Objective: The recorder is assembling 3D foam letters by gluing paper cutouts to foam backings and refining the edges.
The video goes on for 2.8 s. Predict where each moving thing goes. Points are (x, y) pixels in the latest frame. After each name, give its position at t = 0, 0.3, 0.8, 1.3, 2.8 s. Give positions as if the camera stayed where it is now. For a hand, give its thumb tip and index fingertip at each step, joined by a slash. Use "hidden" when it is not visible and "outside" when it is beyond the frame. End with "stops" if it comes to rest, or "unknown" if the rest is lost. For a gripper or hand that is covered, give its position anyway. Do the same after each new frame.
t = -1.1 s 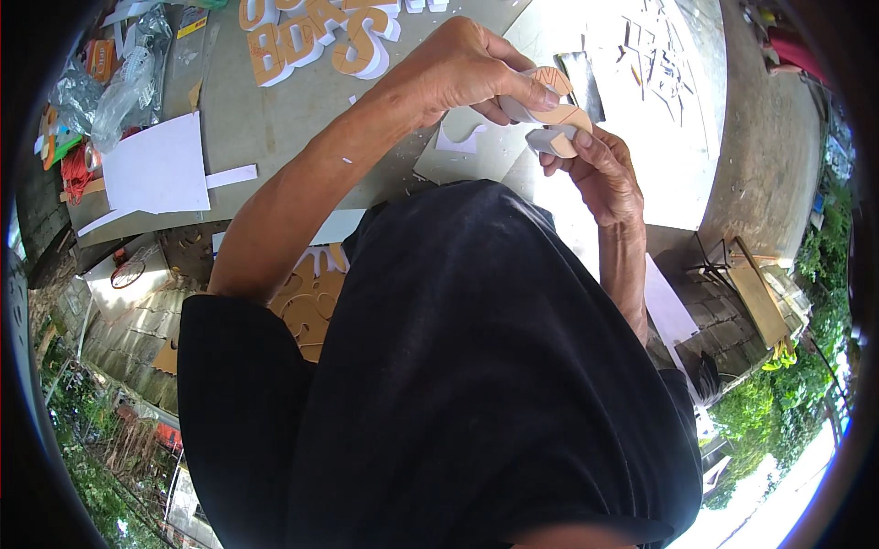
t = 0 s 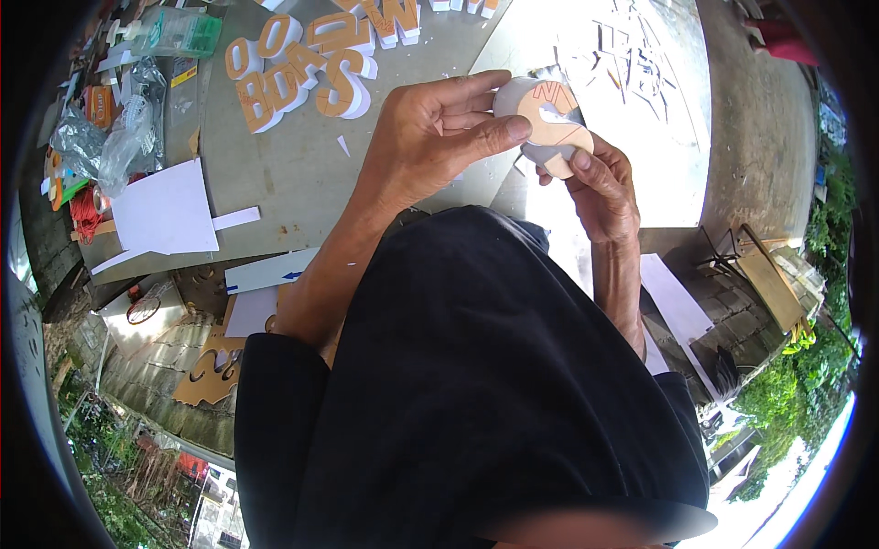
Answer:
3D foam letter S with tan face and white sides: (547, 125) (542, 132) (540, 154) (527, 154) (526, 141)
left hand: (522, 133)/(507, 81) (527, 140)/(504, 87) (521, 187)/(513, 95) (506, 188)/(496, 88) (512, 143)/(491, 98)
right hand: (577, 157)/(550, 139) (564, 165)/(551, 136) (552, 211)/(568, 143) (536, 217)/(559, 145) (558, 166)/(532, 153)

